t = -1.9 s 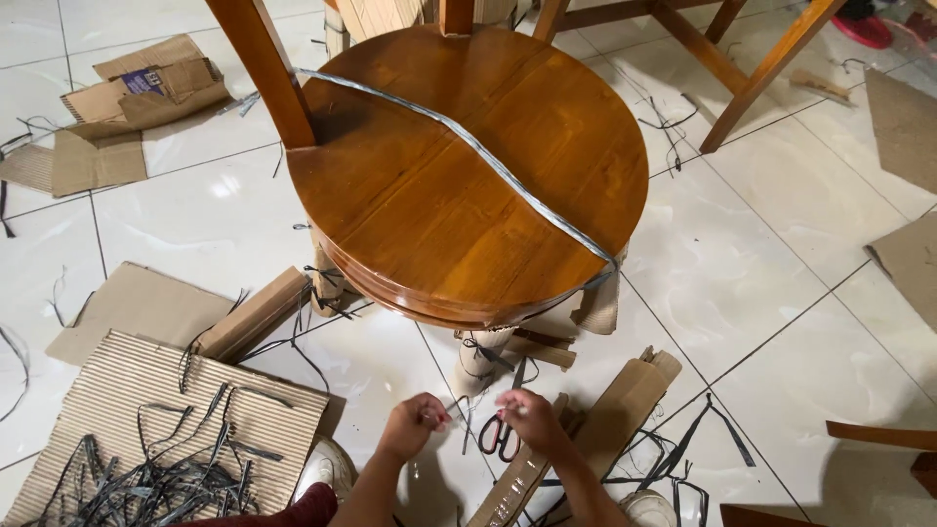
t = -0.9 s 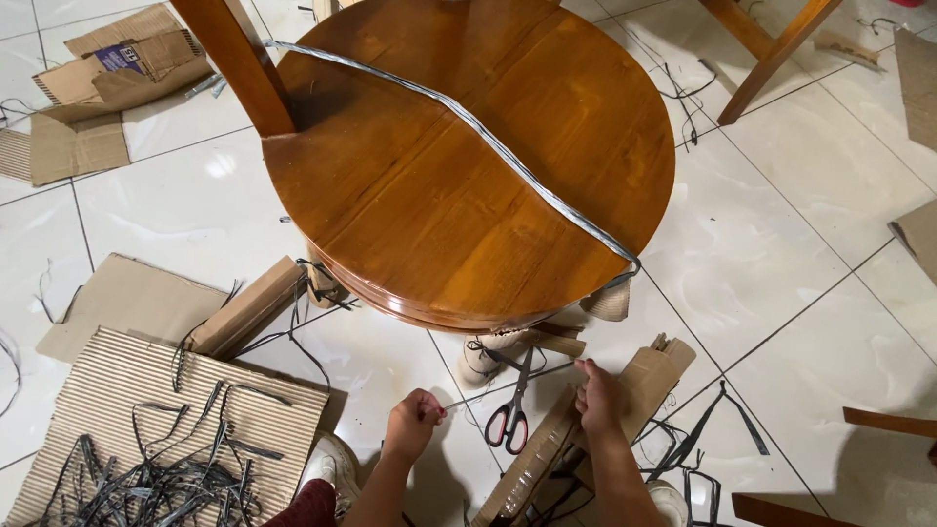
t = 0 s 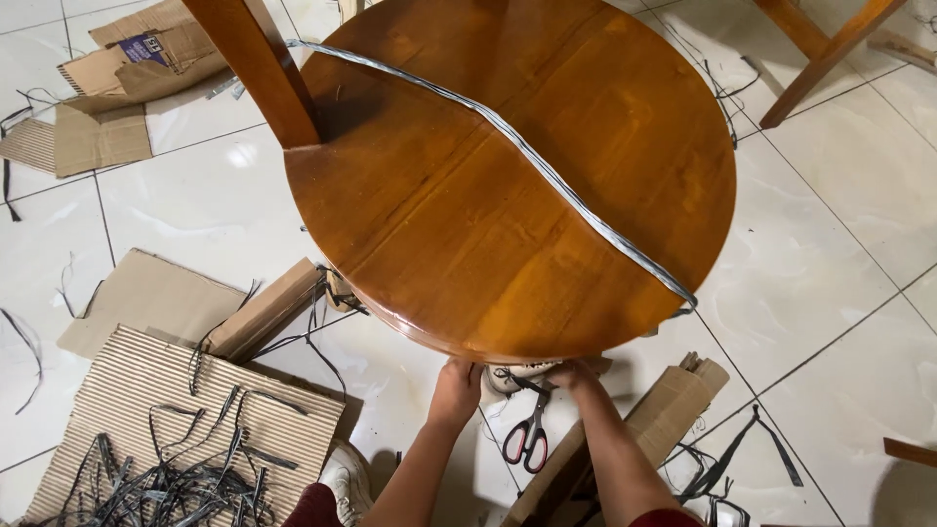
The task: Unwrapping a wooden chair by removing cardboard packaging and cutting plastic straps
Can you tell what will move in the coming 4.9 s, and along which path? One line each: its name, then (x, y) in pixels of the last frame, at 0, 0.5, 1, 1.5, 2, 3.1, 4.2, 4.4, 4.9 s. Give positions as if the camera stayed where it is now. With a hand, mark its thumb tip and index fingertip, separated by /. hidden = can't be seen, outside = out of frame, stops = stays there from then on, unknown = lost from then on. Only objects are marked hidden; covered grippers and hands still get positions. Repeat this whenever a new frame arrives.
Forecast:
thin black plastic strap: (505, 384) (476, 392) (487, 405) (481, 405) (487, 409) (478, 410) (469, 414) (472, 420) (483, 403)
left hand: (478, 368)/(483, 362) (469, 401)/(468, 402) (476, 409)/(476, 410) (478, 401)/(476, 397) (480, 403)/(479, 397) (477, 419)/(478, 419) (456, 412)/(463, 419) (453, 419)/(463, 427) (447, 396)/(460, 399)
right hand: (547, 366)/(547, 368) (525, 388)/(530, 374) (516, 396)/(510, 394) (492, 422)/(484, 420) (502, 409)/(501, 403) (487, 409)/(479, 415) (488, 416)/(481, 419) (483, 421)/(484, 429) (517, 403)/(519, 404)

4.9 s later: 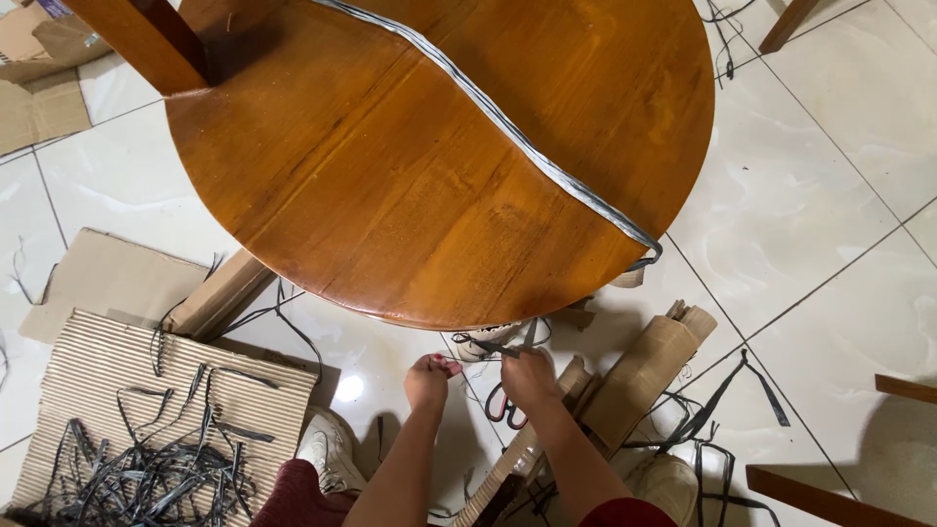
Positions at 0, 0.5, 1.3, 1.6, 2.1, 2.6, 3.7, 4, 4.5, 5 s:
left hand: (434, 361)/(447, 363) (437, 362)/(443, 359) (469, 363)/(469, 369) (470, 363)/(469, 369) (462, 363)/(460, 363) (469, 365)/(465, 362) (464, 376)/(465, 366) (468, 366)/(459, 368) stops
right hand: (505, 364)/(508, 365) (509, 363)/(512, 364) (501, 364)/(511, 378) (499, 365)/(509, 379) (497, 364)/(506, 377) (478, 398)/(482, 410) (474, 372)/(481, 372) (474, 371)/(476, 371) (475, 374)/(478, 377) (477, 367)/(475, 368)

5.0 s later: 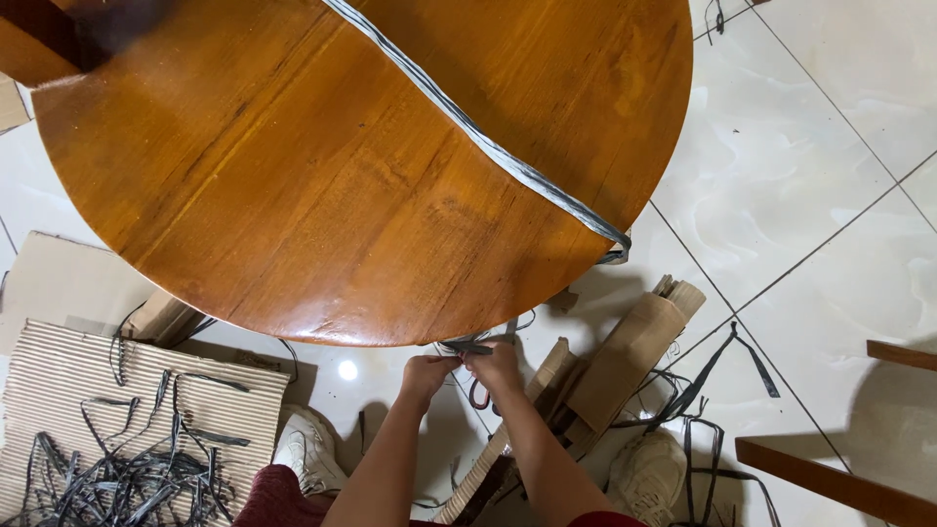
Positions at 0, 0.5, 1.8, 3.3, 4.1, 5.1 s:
red and black scissors: (480, 394) (480, 394) (480, 394) (480, 394) (480, 394) (572, 385)
left hand: (460, 360)/(451, 363) (452, 363)/(454, 361) (447, 363)/(441, 366) (444, 359)/(448, 368) (442, 385)/(439, 383) (437, 400)/(438, 385)
right hand: (466, 360)/(465, 360) (470, 358)/(475, 348) (492, 339)/(487, 345) (492, 361)/(480, 361) (509, 357)/(508, 337) (502, 387)/(512, 387)

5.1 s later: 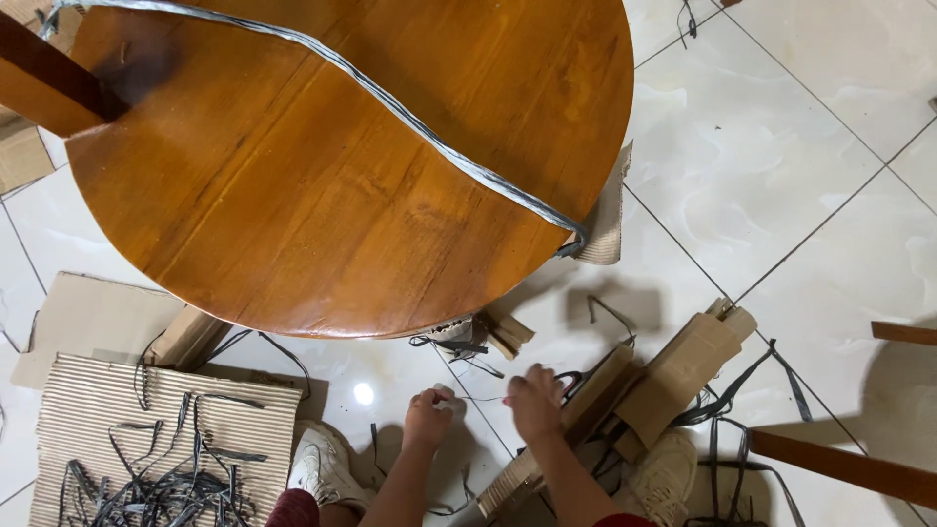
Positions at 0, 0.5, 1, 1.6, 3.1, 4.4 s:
round wooden chair: (351, 132) (351, 132) (351, 132) (351, 132) (351, 132) (384, 106)
red and black scissors: (564, 384) hidden hidden (587, 440) stops
short folded cardboard strip: (505, 331) (505, 331) (554, 322) (665, 413) stops
left hand: (446, 414)/(447, 399) (447, 411)/(447, 407) (444, 411)/(446, 404) (466, 418)/(465, 410) (514, 401)/(513, 397) (155, 255)/(277, 257)
right hand: (508, 398)/(517, 397) (568, 344)/(575, 338) (536, 361)/(541, 338) (496, 417)/(491, 404) (467, 346)/(468, 355) (633, 147)/(595, 185)

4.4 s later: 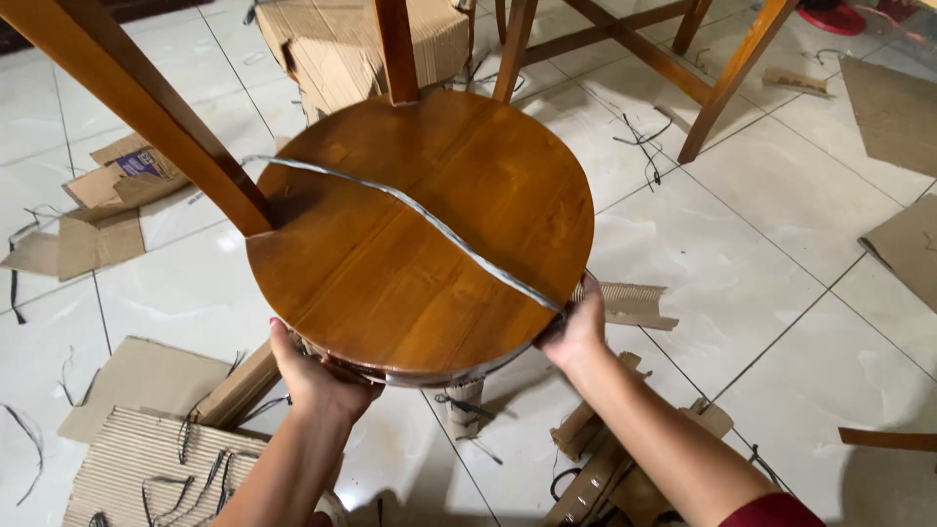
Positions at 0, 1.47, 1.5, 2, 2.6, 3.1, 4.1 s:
round wooden chair: (420, 234) (417, 270) (417, 271) (403, 274) (393, 284) (394, 295) (376, 260)
left hand: (273, 324)/(336, 331) (243, 331)/(273, 323) (249, 339)/(277, 328) (325, 426)/(396, 412) (285, 396)/(335, 381) (273, 390)/(317, 390) (211, 304)/(258, 303)
right hand: (579, 262)/(562, 285) (522, 386)/(510, 377) (530, 389)/(517, 372) (586, 250)/(560, 251) (581, 253)/(555, 256) (592, 287)/(558, 284) (549, 329)/(516, 317)

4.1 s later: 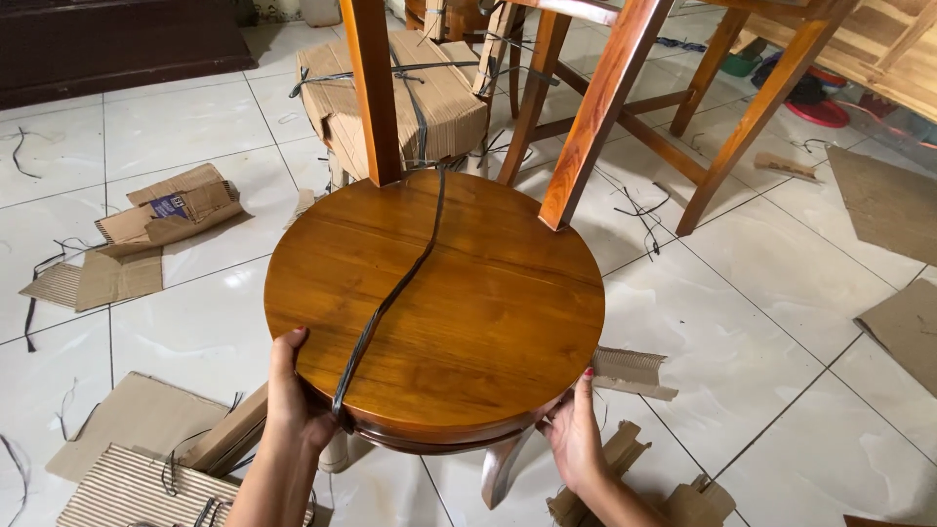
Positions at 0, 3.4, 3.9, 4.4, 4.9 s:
long taped cardboard sleeve: hidden outside outside (526, 475) (548, 454)
right hand: (592, 377)/(552, 363) outside/(583, 524) outside (548, 476)/(549, 460) (502, 479)/(537, 427)

